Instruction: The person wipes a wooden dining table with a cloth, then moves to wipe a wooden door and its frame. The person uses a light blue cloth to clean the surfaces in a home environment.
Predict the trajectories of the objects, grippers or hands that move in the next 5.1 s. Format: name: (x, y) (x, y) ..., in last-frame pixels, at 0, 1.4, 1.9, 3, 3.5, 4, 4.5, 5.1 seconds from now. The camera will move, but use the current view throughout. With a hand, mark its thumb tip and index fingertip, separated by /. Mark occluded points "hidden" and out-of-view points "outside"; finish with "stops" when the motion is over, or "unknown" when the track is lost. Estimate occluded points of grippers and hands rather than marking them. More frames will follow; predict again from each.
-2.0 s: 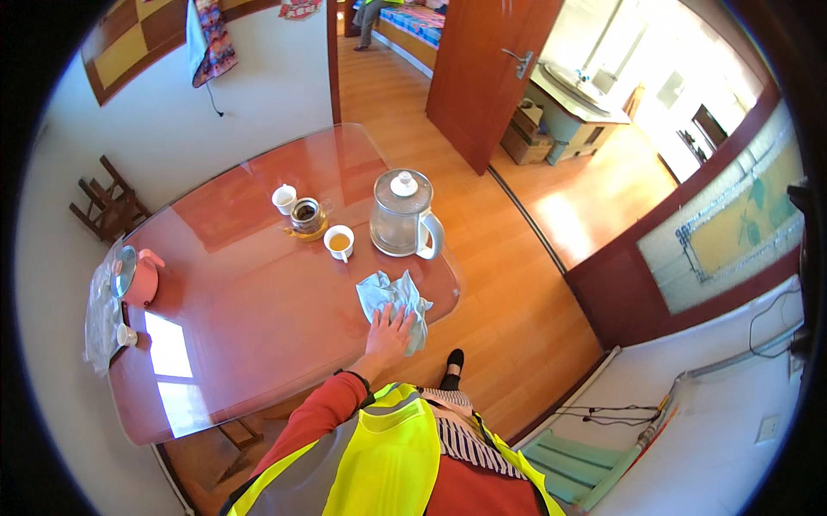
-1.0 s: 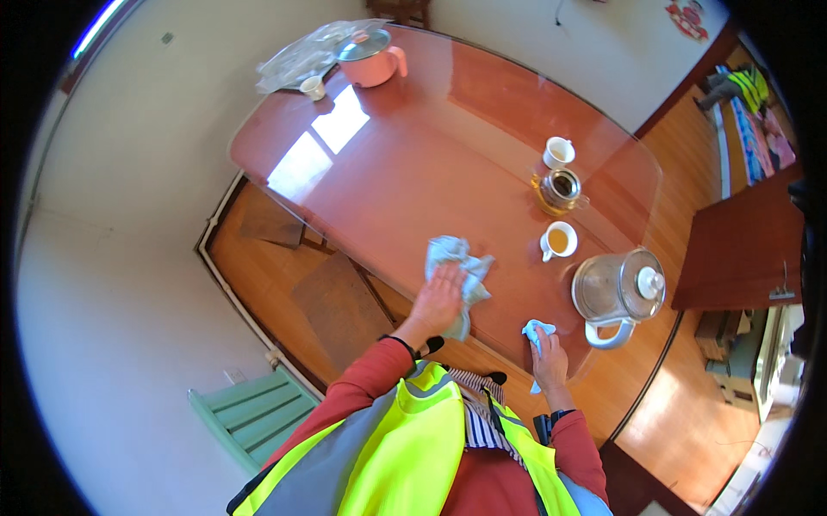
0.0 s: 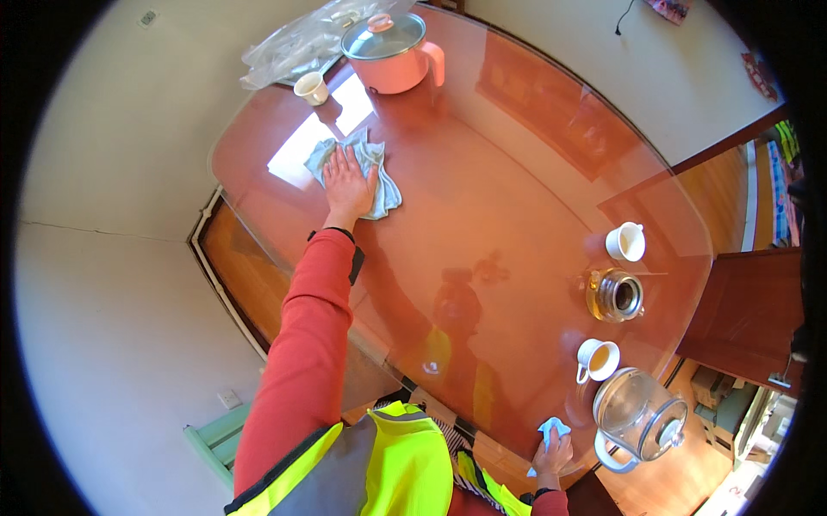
large light blue cloth: (362, 165) (345, 133) (371, 137) (486, 354) (513, 276) (518, 273) (476, 357) (481, 293)
small blue cloth: (552, 431) (556, 437) (555, 433) (548, 412) stops
left hand: (375, 170)/(346, 150) (358, 133)/(328, 121) (384, 147)/(369, 122) (483, 385)/(494, 354) (517, 300)/(521, 261) (516, 300)/(521, 264) (474, 382)/(480, 351) (481, 315)/(483, 278)
right hand: (545, 439)/(553, 426) (548, 444)/(557, 432) (547, 442)/(555, 429) (537, 422)/(547, 412) stops

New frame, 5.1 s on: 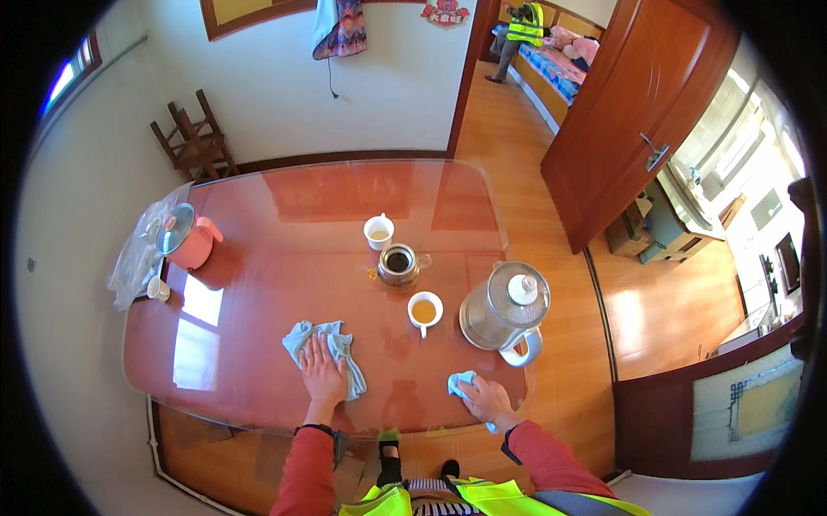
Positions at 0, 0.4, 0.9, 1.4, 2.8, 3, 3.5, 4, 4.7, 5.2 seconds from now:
large light blue cloth: (328, 346) (317, 322) (333, 361) (345, 395) (292, 315) (308, 338) (334, 385) (304, 357) (322, 382) (373, 435)
small blue cloth: (461, 384) (462, 386) (461, 381) (466, 379) (464, 384) (462, 382) (462, 381) (463, 383) (457, 378) (548, 450)
left hand: (342, 360)/(320, 336) (329, 331)/(308, 309) (352, 376)/(331, 353) (366, 410)/(344, 387) (306, 325)/(284, 308) (324, 351)/(301, 331) (352, 401)/(328, 379) (317, 369)/(295, 348) (330, 395)/(314, 377) (353, 433)/(366, 430)
right hand: (465, 399)/(459, 385) (466, 400)/(460, 386) (465, 395)/(460, 383) (469, 391)/(463, 379) (468, 399)/(462, 385) (466, 396)/(460, 384) (465, 395)/(460, 382) (467, 398)/(461, 384) (460, 391)/(454, 381) (544, 458)/(543, 448)

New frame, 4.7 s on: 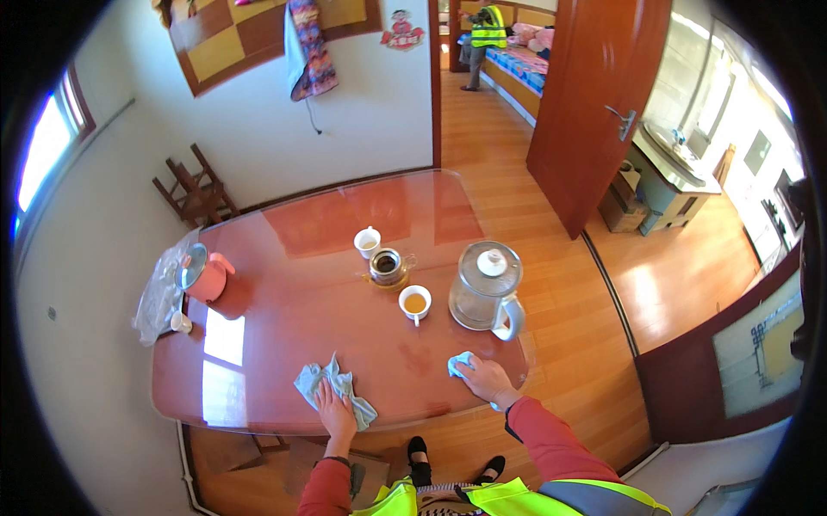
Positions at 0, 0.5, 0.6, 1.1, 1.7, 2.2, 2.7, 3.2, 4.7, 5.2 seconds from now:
large light blue cloth: (336, 386) (384, 425) (417, 427) (638, 369) (669, 287) (655, 201) (658, 148) (623, 100) (624, 35) (635, 47)
small blue cloth: (460, 365) (566, 426) (592, 434) (615, 478) (630, 464) (656, 378) (681, 309) (672, 160) (659, 111) (659, 109)
red-brown wooden door with metal handle: (594, 103) (594, 103) (594, 103) (594, 103) (594, 103) (594, 103) (594, 103) (594, 103) (632, 85) (626, 79)
left hand: (345, 396)/(328, 381) (364, 424)/(378, 421) (394, 425)/(408, 419) (619, 406)/(612, 379) (675, 312)/(672, 300) (649, 192)/(660, 191) (649, 134)/(660, 133) (620, 90)/(623, 86) (628, 39)/(625, 32) (641, 55)/(639, 46)
right hand: (465, 377)/(458, 367) (563, 434)/(560, 425) (588, 441)/(588, 431) (614, 481)/(617, 477) (631, 464)/(632, 462) (657, 378)/(658, 377) (681, 308)/(681, 308) (672, 157)/(672, 154) (646, 105)/(662, 108) (648, 103)/(662, 107)

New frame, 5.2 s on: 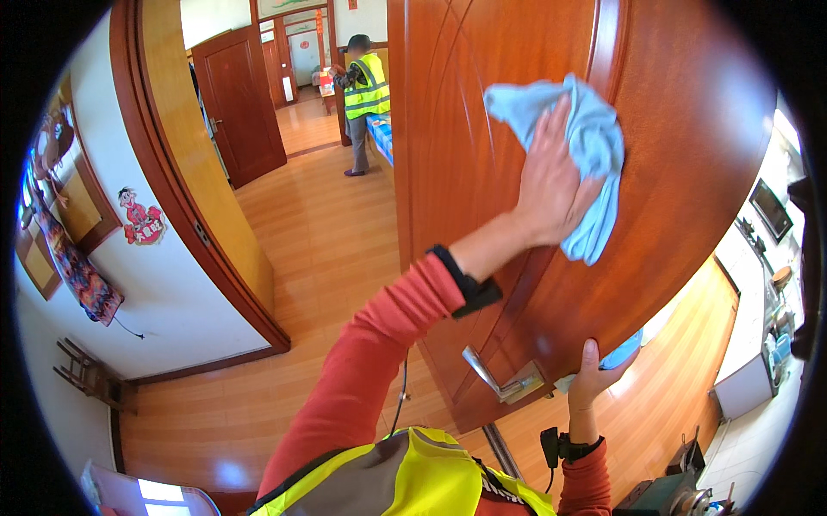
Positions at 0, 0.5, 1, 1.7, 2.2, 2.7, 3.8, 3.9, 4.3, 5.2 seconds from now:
large light blue cloth: (581, 142) (649, 184) (690, 98) (662, 127) (715, 40) (685, 80) (545, 150) (550, 149) (533, 79) (512, 149)
small blue cloth: (620, 352) (615, 349) (614, 354) (614, 349) (612, 350) (616, 356) (620, 367) (621, 368) (619, 380) (615, 375)
red-brown wooden door with metal handle: (549, 193) (537, 194) (557, 189) (543, 186) (558, 187) (555, 190) (568, 205) (569, 207) (579, 226) (570, 228)
left hand: (602, 179)/(598, 131) (650, 229)/(666, 170) (679, 125)/(676, 61) (667, 163)/(675, 106) unknown
right hand: (589, 340)/(632, 326) (580, 340)/(627, 325) (576, 346)/(626, 331) (575, 342)/(622, 327) (571, 343)/(621, 330) (583, 345)/(630, 331) (597, 353)/(638, 344) (597, 356)/(639, 344) (597, 363)/(641, 353) (594, 356)/(635, 348)

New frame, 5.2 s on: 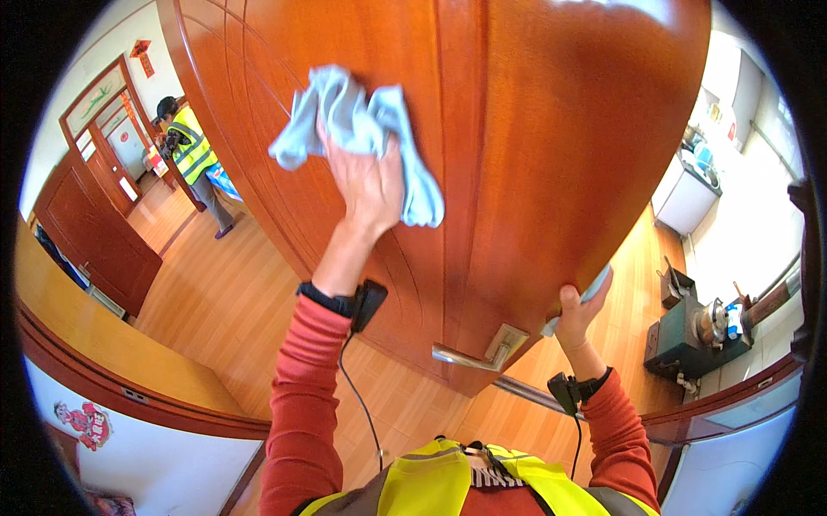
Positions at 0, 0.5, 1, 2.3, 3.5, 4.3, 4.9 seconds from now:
large light blue cloth: (362, 129) (565, 225) (511, 203) (528, 153) (653, 90) hidden hidden
small blue cloth: (592, 289) (547, 326) (583, 273) (580, 265) (573, 265) (578, 272) (593, 300)
red-brown wooden door with metal handle: (452, 168) (435, 169) (424, 168) (426, 183) (405, 129) (434, 109) (447, 97)
left hand: (397, 145)/(380, 112) (558, 269)/(611, 224) (506, 222)/(529, 167) (527, 209)/(565, 149) (644, 108)/(701, 52) unknown
right hand: (563, 286)/(594, 252) (545, 285)/(579, 248) (546, 278)/(586, 243) (544, 274)/(581, 243) (544, 277)/(577, 244) (550, 285)/(579, 252) (573, 300)/(601, 271)

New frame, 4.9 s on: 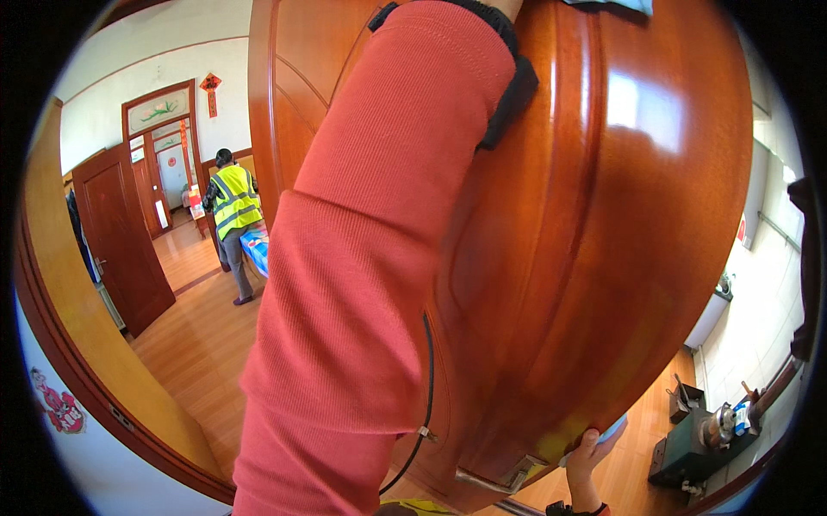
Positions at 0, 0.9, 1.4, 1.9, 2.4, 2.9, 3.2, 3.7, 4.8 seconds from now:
large light blue cloth: (614, 5) (321, 18) (302, 15) (420, 74) (510, 201) (626, 198) (596, 198) (385, 153) (436, 311)
small blue cloth: (610, 431) (614, 442) (616, 448) (609, 437) (608, 425) (609, 427) (611, 430) (616, 438) (597, 411)
red-brown wooden door with metal handle: (504, 245) (474, 215) (485, 222) (479, 262) (483, 307) (479, 309) (470, 308) (472, 288) (512, 265)
right hand: (593, 433)/(618, 404) (609, 441)/(630, 411) (608, 444)/(629, 414) (602, 437)/(616, 408) (594, 430)/(609, 398) (597, 431)/(610, 401) (601, 433)/(615, 402) (609, 435)/(630, 405) (577, 428)/(598, 409)

